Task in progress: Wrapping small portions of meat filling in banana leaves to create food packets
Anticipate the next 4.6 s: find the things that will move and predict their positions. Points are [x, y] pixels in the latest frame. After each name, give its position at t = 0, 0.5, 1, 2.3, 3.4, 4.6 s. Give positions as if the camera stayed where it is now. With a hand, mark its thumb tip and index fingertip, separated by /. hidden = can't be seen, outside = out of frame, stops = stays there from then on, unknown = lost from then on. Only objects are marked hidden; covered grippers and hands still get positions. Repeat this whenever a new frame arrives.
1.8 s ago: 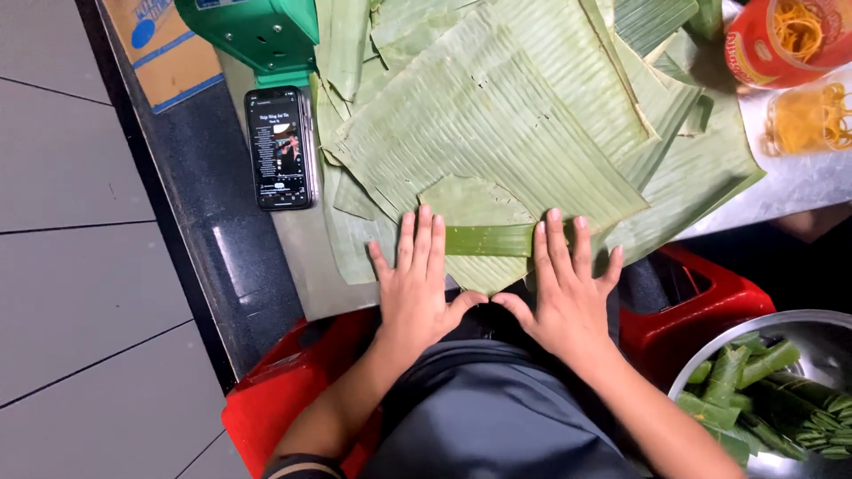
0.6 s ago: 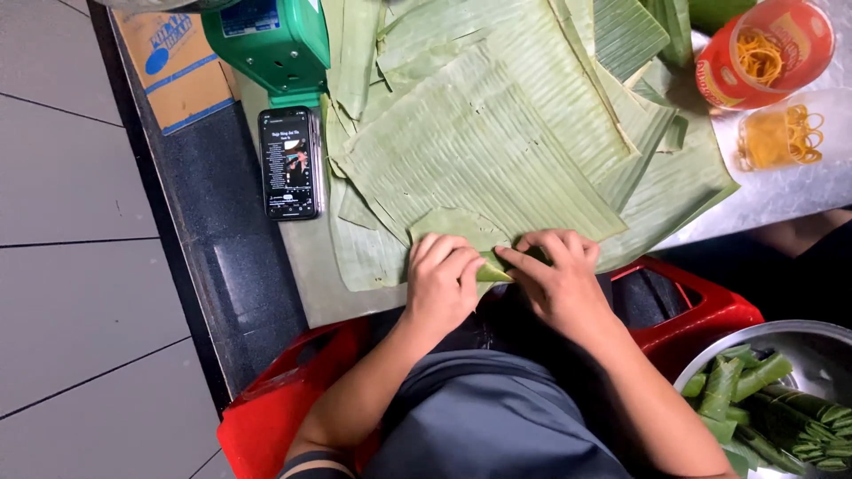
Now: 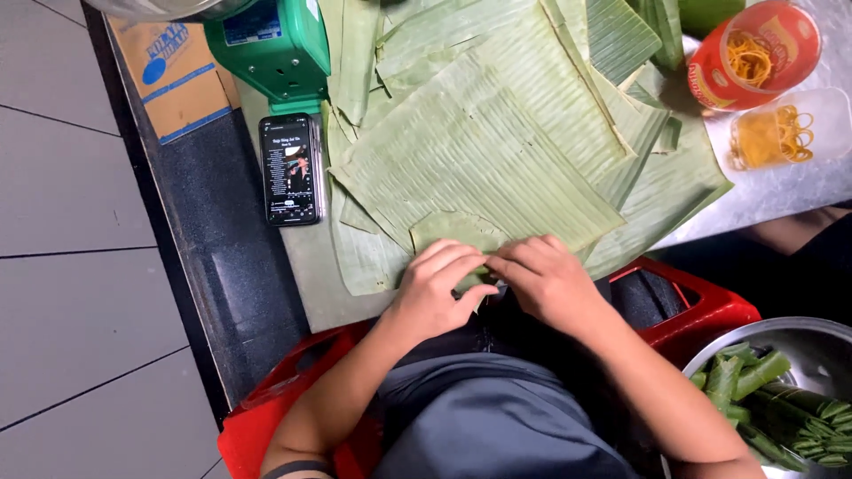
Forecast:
rolled banana leaf packet: [481, 273] [486, 246] [501, 243] [507, 235] [508, 234] [513, 226]
large banana leaf sheet: [473, 169] [476, 175] [480, 176] [494, 180] [463, 174] [480, 182]
left hand: [492, 275]/[488, 259] [481, 237]/[474, 235] [497, 260]/[485, 233] [500, 245]/[509, 207] [512, 250]/[531, 207] [481, 267]/[531, 239]
right hand: [500, 267]/[491, 263] [503, 231]/[512, 223] [517, 271]/[514, 264] [541, 218]/[558, 230] [540, 234]/[544, 231] [524, 227]/[535, 171]

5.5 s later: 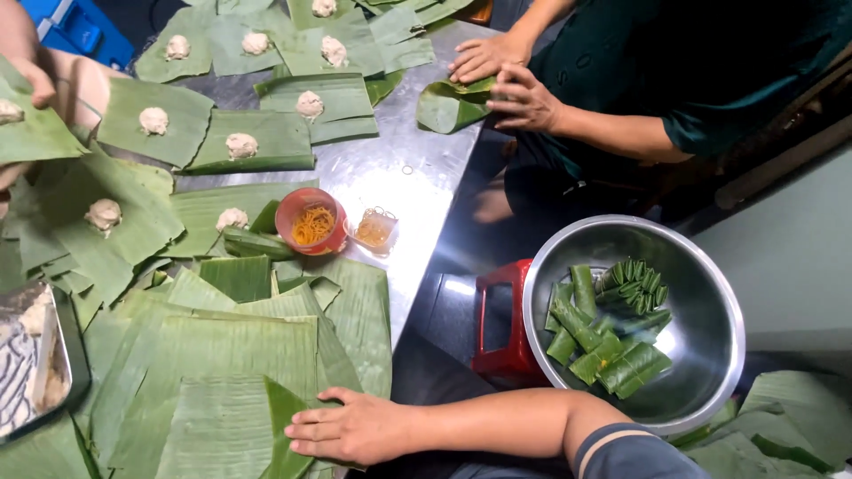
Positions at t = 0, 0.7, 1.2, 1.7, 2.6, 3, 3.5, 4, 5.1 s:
rolled banana leaf packet: [296, 450] [292, 446] [294, 461] outside [262, 477] outside outside [274, 477] [270, 474]
large banana leaf sheet: [233, 428] [231, 418] [238, 407] [219, 439] [222, 425] [219, 429] [219, 433] [230, 421] [231, 421]
right hand: [323, 447]/[293, 444] [318, 450]/[293, 444] [323, 449]/[299, 448] [304, 464]/[279, 464] stops

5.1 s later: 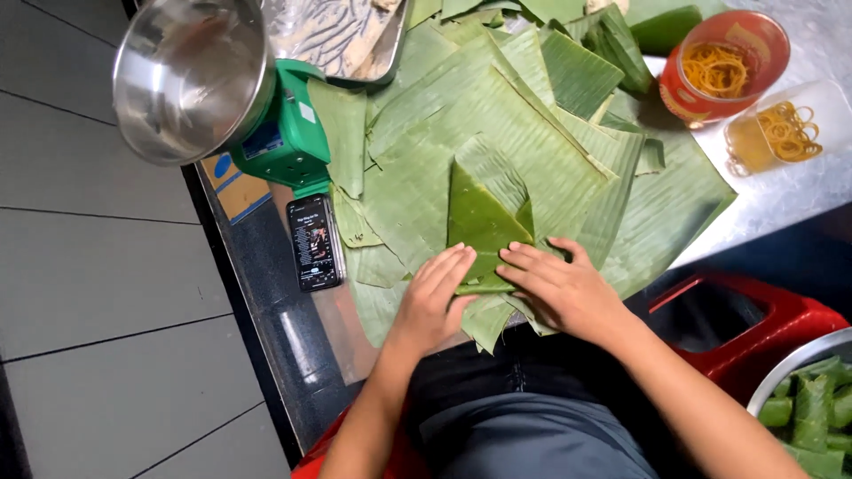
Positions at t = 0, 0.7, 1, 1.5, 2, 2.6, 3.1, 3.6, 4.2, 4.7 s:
rolled banana leaf packet: [486, 273] [487, 270] [490, 276] [488, 269] [473, 247] [473, 245] [478, 280] [472, 270] [450, 259] [458, 253]
large banana leaf sheet: [487, 206] [479, 207] [472, 207] [470, 208] [463, 193] [460, 196] [464, 230] [460, 232] [445, 225] hidden
left hand: [480, 295]/[478, 255] [464, 285]/[473, 266] [454, 296]/[477, 268] [441, 288]/[472, 258] [441, 245]/[444, 237] [447, 254]/[451, 243] [453, 306]/[475, 273] [450, 294]/[462, 271] [439, 268]/[440, 244] [446, 280]/[451, 239]
right hand: [514, 290]/[498, 269] [516, 282]/[503, 264] [522, 285]/[501, 271] [512, 274]/[499, 259] [500, 228]/[506, 225] [502, 247]/[491, 227] [495, 297]/[487, 272] [491, 285]/[484, 266] [488, 265]/[457, 247] [492, 271]/[455, 239]

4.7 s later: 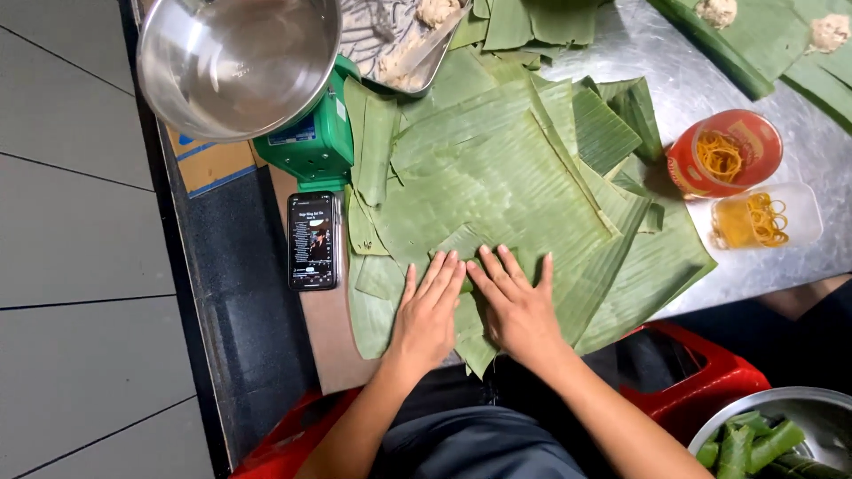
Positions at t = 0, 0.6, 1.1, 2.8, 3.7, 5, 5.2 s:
rolled banana leaf packet: [466, 279] [480, 317] [470, 296] [536, 269] [531, 275] [552, 352] [558, 362]
left hand: [449, 304]/[463, 265] [467, 339]/[471, 318] [445, 291]/[448, 285] [537, 292]/[534, 280] [535, 298]/[531, 285] [542, 359]/[542, 325] [544, 364]/[546, 323]
right hand: [495, 301]/[467, 265] [515, 326]/[489, 309] [496, 277]/[489, 270] unknown

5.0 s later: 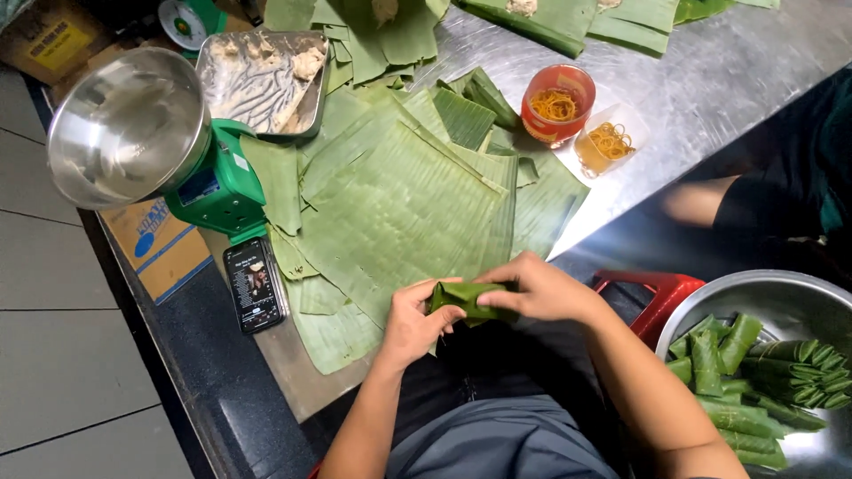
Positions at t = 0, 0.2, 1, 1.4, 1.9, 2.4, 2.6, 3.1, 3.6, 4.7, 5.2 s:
rolled banana leaf packet: [473, 299] [481, 306] [480, 288] [477, 298] [474, 295] [445, 284] [411, 268] [420, 275] [482, 283] [469, 296] [442, 300]
yellow rubber band: hidden hidden hidden hidden hidden hidden hidden hidden [502, 265] [473, 287] [467, 284]
left hand: [467, 308]/[462, 281] [469, 312]/[459, 275] [457, 295]/[468, 286] [466, 300]/[455, 266] [466, 303]/[469, 286] [430, 299]/[427, 276] [399, 288]/[391, 270] [413, 296]/[408, 275] [479, 304]/[479, 276] [464, 317]/[470, 297] [430, 320]/[443, 305]
right hand: [479, 304]/[468, 293] [483, 282]/[473, 284] [488, 293]/[479, 278] [479, 288]/[475, 295] [489, 293]/[478, 287] [608, 207]/[539, 186] [640, 140]/[640, 120] [623, 137]/[631, 133] [486, 283]/[482, 272] [481, 306]/[482, 309] [516, 274]/[480, 266]

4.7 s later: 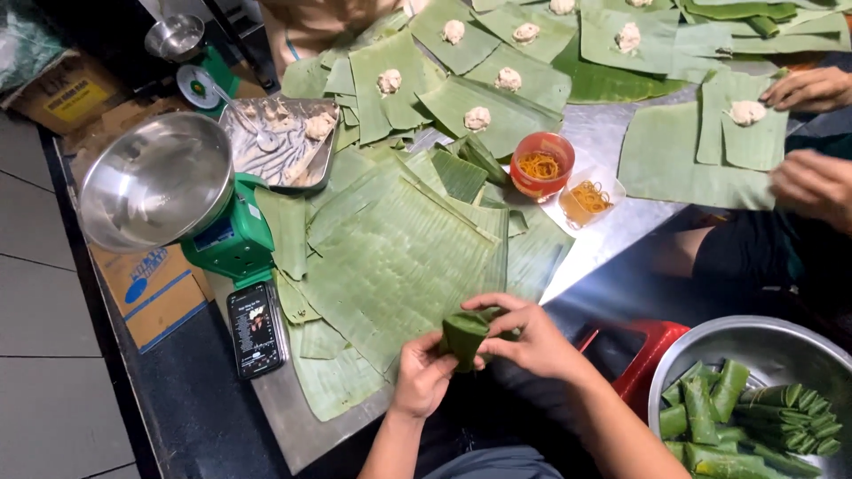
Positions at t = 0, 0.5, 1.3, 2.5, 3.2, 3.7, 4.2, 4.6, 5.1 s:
rolled banana leaf packet: [465, 337] [440, 341] [448, 319] [411, 298] [409, 302] [413, 309] [415, 307] [419, 303] [420, 298]
yellow rubber band: [469, 327] [464, 324] [439, 329] hidden [411, 300] hidden hidden hidden [425, 297]
left hand: [460, 357]/[465, 338] [429, 359]/[440, 346] [437, 337]/[440, 317] [400, 325]/[404, 285] [394, 307]/[396, 292] [417, 324]/[406, 292] [414, 333]/[409, 299] [415, 327]/[407, 296] [408, 315]/[407, 295]
right hand: [476, 345]/[477, 349] [509, 314]/[475, 308] [479, 325]/[495, 269] [424, 302]/[405, 272] [419, 284]/[408, 277] [419, 312]/[404, 286] [423, 312]/[416, 290] [430, 311]/[416, 283] [433, 290]/[423, 278]

